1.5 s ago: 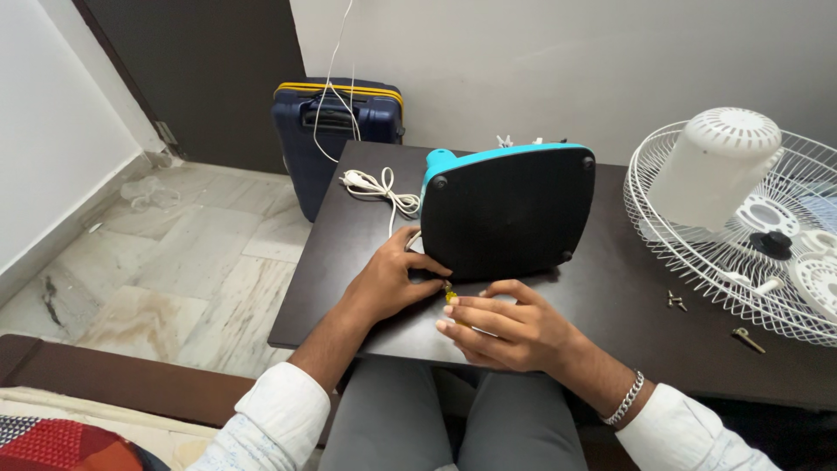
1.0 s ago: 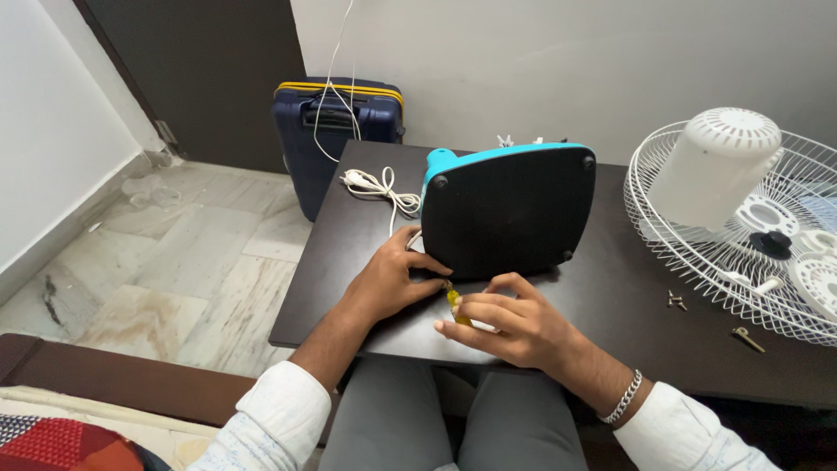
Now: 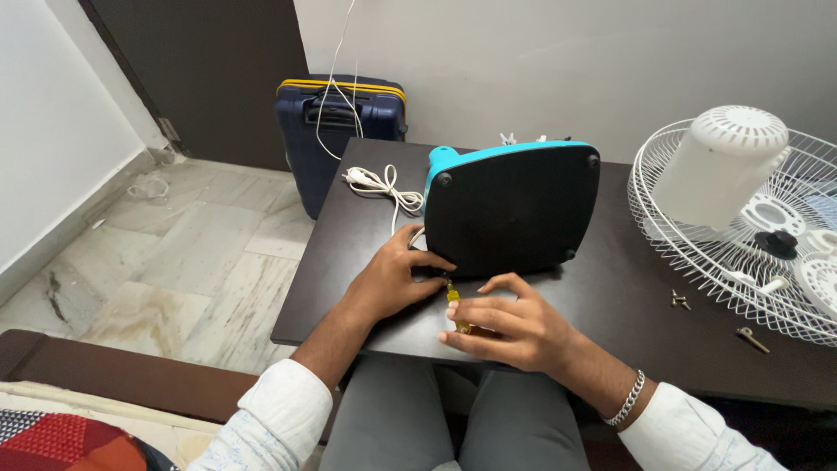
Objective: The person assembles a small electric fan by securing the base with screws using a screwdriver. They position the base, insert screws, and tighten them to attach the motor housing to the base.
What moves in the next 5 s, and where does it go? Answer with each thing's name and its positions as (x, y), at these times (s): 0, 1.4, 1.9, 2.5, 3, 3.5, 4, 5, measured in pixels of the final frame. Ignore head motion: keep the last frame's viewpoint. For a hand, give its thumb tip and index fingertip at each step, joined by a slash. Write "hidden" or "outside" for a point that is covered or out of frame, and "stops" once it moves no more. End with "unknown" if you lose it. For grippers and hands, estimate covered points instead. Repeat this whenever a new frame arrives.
turquoise fan base with stand: (509, 209) (506, 209) (505, 207) (506, 209) (505, 209) (508, 204) (496, 205) (501, 183)
yellow-handled screwdriver: (454, 301) (457, 303) (452, 300) (448, 299) (449, 299) (490, 275) (608, 181) (591, 264)
left hand: (442, 286)/(451, 266) (442, 283)/(450, 266) (441, 283)/(447, 266) (437, 285)/(447, 267) (439, 284)/(448, 265) (446, 282)/(451, 263) (430, 220)/(401, 163) (460, 220)/(473, 169)
right hand: (458, 340)/(443, 337) (463, 329)/(445, 325) (470, 336)/(445, 329) (453, 332)/(451, 327) (448, 330)/(454, 327) (489, 290)/(502, 270) (606, 177)/(597, 170) (551, 215)/(543, 223)

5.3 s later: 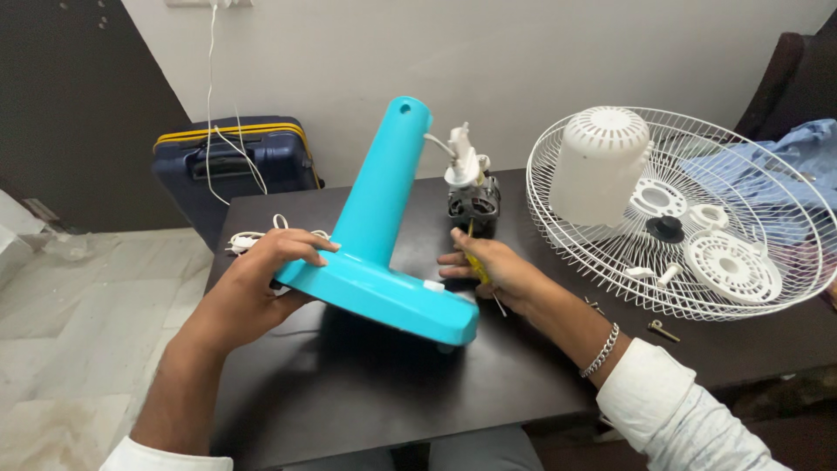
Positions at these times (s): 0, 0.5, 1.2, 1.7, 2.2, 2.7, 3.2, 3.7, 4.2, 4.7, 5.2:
turquoise fan base with stand: (369, 262) (326, 273) (279, 311) (276, 310) (278, 314) (274, 308) (265, 320) (237, 330) (229, 338) (236, 318) (259, 312)
yellow-handled screwdriver: (481, 273) (497, 264) (519, 268) (521, 277) (533, 246) (511, 237) (489, 228) (465, 218) (458, 241) (466, 263) (469, 270)
metal fan motor with white bracket: (472, 194) (472, 194) (472, 194) (472, 194) (472, 194) (460, 228) (464, 230) (446, 244) (461, 255) (474, 279) (478, 286)
left hand: (326, 296)/(321, 258) (263, 294)/(283, 248) (195, 313)/(250, 277) (189, 309)/(240, 274) (193, 308)/(241, 275) (186, 331)/(226, 271) (204, 334)/(257, 280) (172, 342)/(234, 288) (174, 342)/(236, 295) (187, 291)/(247, 264) (220, 268)/(240, 221)
right hand: (455, 230)/(445, 256) (470, 239)/(465, 254) (504, 271)/(508, 279) (509, 282)/(515, 293) (487, 252)/(527, 230) (462, 256)/(485, 183) (471, 227)/(485, 187) (445, 258)/(457, 218) (464, 270)/(452, 235) (468, 306)/(467, 266) (463, 319)/(455, 266)

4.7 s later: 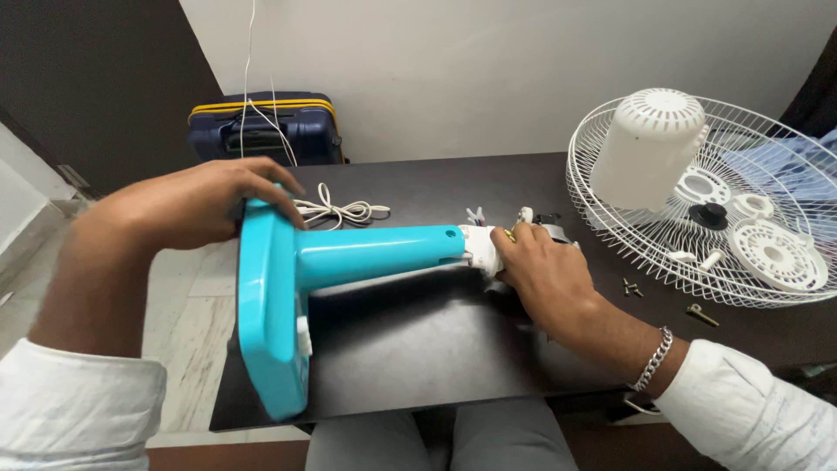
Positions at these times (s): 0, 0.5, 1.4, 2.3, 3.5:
turquoise fan base with stand: (298, 272) (323, 267) (317, 256) (292, 246) (276, 240)
yellow-handled screwdriver: (511, 237) (516, 243) hidden (604, 255) hidden
left hand: (253, 244)/(308, 223) (292, 220)/(303, 181) (348, 297)/(350, 247) (477, 283)/(450, 242) (432, 273)/(426, 228)
right hand: (511, 278)/(512, 240) (507, 290)/(501, 238) (501, 243)/(512, 201) (591, 265)/(596, 250) (498, 296)/(494, 226)

